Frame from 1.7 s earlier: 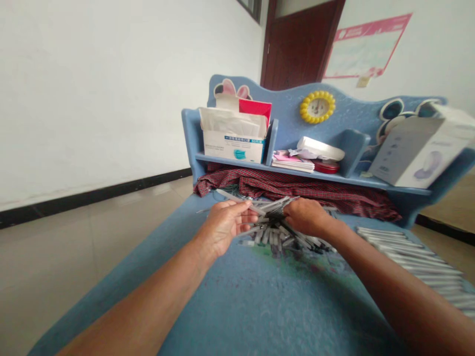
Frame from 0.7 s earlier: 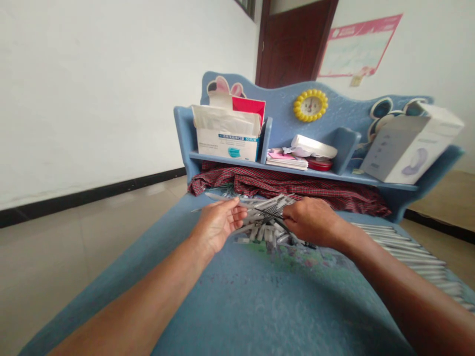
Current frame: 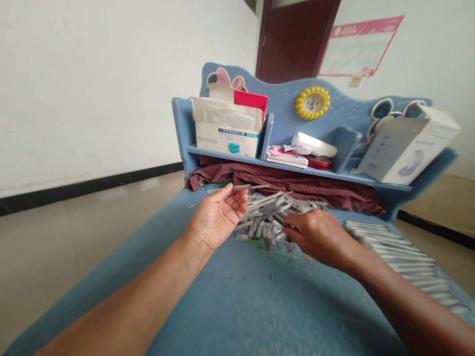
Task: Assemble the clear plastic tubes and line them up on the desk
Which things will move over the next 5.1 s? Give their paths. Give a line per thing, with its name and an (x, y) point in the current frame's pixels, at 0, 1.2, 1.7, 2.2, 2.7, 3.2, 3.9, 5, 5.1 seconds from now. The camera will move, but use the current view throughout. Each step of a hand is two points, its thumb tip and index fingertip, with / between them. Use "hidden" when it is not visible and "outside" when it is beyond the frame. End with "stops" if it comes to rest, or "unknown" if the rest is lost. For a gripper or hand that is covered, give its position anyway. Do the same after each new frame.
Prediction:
clear plastic pen tube: (232, 189) (245, 198) (248, 201) (252, 203) (258, 207) stops
left hand: (234, 188)/(239, 189) (251, 198)/(257, 201) (254, 201)/(258, 204) (256, 203)/(263, 207) (262, 208)/(267, 211) (267, 211)/(269, 215) (267, 212)/(269, 219) (270, 213)/(270, 215) (269, 213)/(270, 213)
right hand: (287, 229)/(290, 233) (296, 240)/(295, 241) (282, 239)/(279, 239) (289, 236)/(286, 231) (286, 233)/(288, 226) (282, 231)/(289, 230) (279, 231)/(282, 228) (284, 220)/(282, 239) (288, 214)/(281, 236)

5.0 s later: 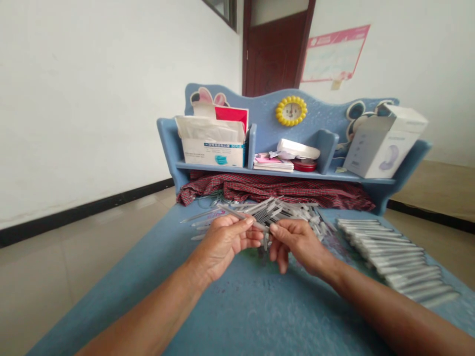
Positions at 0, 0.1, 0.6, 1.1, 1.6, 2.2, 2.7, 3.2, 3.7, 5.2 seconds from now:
clear plastic pen tube: (246, 219) (247, 219) (245, 218) (245, 219) (246, 219) (246, 219) (245, 217) (245, 217) (246, 218) (345, 206)
left hand: (256, 222)/(256, 223) (255, 221)/(256, 222) (255, 221)/(256, 222) (254, 220)/(256, 223) (255, 221)/(256, 224) (255, 221)/(257, 224) (257, 221)/(257, 221) (259, 222)/(258, 222) (260, 221)/(259, 227) (278, 242)/(267, 256)
right hand: (270, 227)/(271, 246) (273, 222)/(269, 243) (270, 228)/(270, 240) (268, 230)/(269, 241) (268, 231)/(268, 238) (269, 229)/(267, 249) (273, 228)/(273, 242) (271, 232)/(273, 244) (267, 236)/(268, 250) (352, 207)/(349, 209)

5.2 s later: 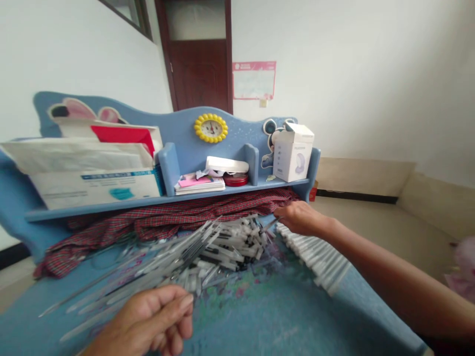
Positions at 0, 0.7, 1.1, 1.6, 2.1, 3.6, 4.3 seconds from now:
clear plastic pen tube: (277, 220) (231, 267) (226, 281) outside outside hidden (295, 206)
clear plastic pen cap: hidden hidden hidden (163, 310) (180, 313) hidden hidden
left hand: (199, 302)/(188, 327) (134, 323)/(138, 333) (146, 340)/(151, 339) (170, 299)/(177, 285) (181, 297)/(173, 308) (190, 286)/(198, 289) (205, 305)/(210, 307)
right hand: (282, 219)/(281, 221) (215, 294)/(212, 302) (209, 307)/(207, 303) outside outside (254, 252)/(250, 257) (288, 211)/(290, 210)

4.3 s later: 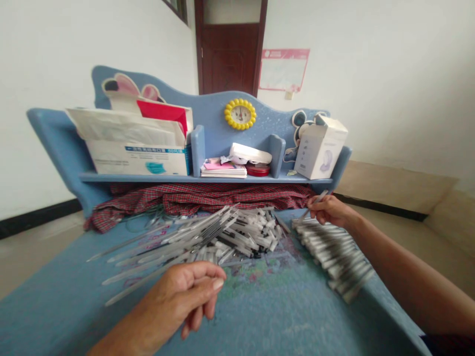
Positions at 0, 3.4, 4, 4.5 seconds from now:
left hand: (225, 279)/(227, 282) (161, 282)/(163, 282) (161, 281)/(159, 286) (160, 281)/(164, 283)

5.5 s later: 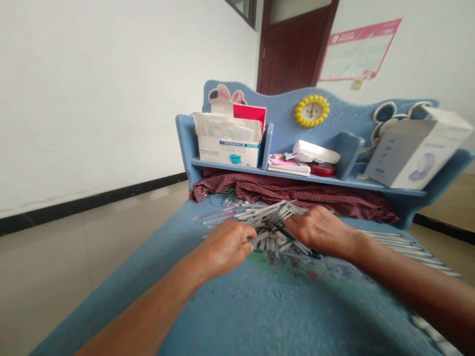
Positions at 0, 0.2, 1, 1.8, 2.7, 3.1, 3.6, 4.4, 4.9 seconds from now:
clear plastic pen tube: (254, 239) (258, 244) (264, 228) (271, 245) (271, 248) stops
left hand: (251, 248)/(253, 254) (258, 250)/(259, 255) (264, 240)/(266, 242) (267, 253)/(266, 262) (267, 258)/(263, 267) (268, 260)/(267, 269) (269, 259)/(266, 268) (269, 258)/(270, 266) (269, 258)/(270, 266)
right hand: (297, 226)/(296, 230) (289, 228)/(289, 234) (291, 223)/(291, 224) (297, 239)/(289, 244) (297, 244)/(289, 250) (295, 245)/(287, 248) (292, 248)/(292, 252) (289, 244)/(295, 250) (289, 242)/(298, 253)

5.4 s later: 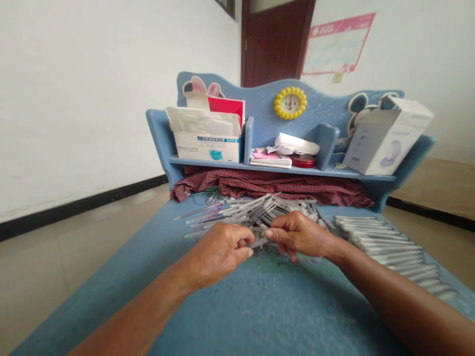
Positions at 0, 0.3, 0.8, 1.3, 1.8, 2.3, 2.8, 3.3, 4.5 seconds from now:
clear plastic pen tube: (254, 244) (253, 241) (240, 237) (238, 230) (239, 233) (239, 237) (244, 242) (244, 245) (226, 208)
left hand: (251, 252)/(253, 258) (252, 249)/(248, 253) (251, 226)/(248, 229) (246, 220)/(244, 226) (247, 223)/(244, 227) (248, 227)/(246, 229) (255, 232)/(250, 235) (256, 237)/(254, 238) (215, 200)/(212, 199)
right hand: (264, 238)/(281, 249) (265, 232)/(283, 243) (299, 229)/(301, 234) (292, 236)/(290, 239) (268, 230)/(269, 228) (271, 228)/(269, 231) (252, 241)/(252, 239) (268, 209)/(270, 219) (255, 219)/(260, 215)

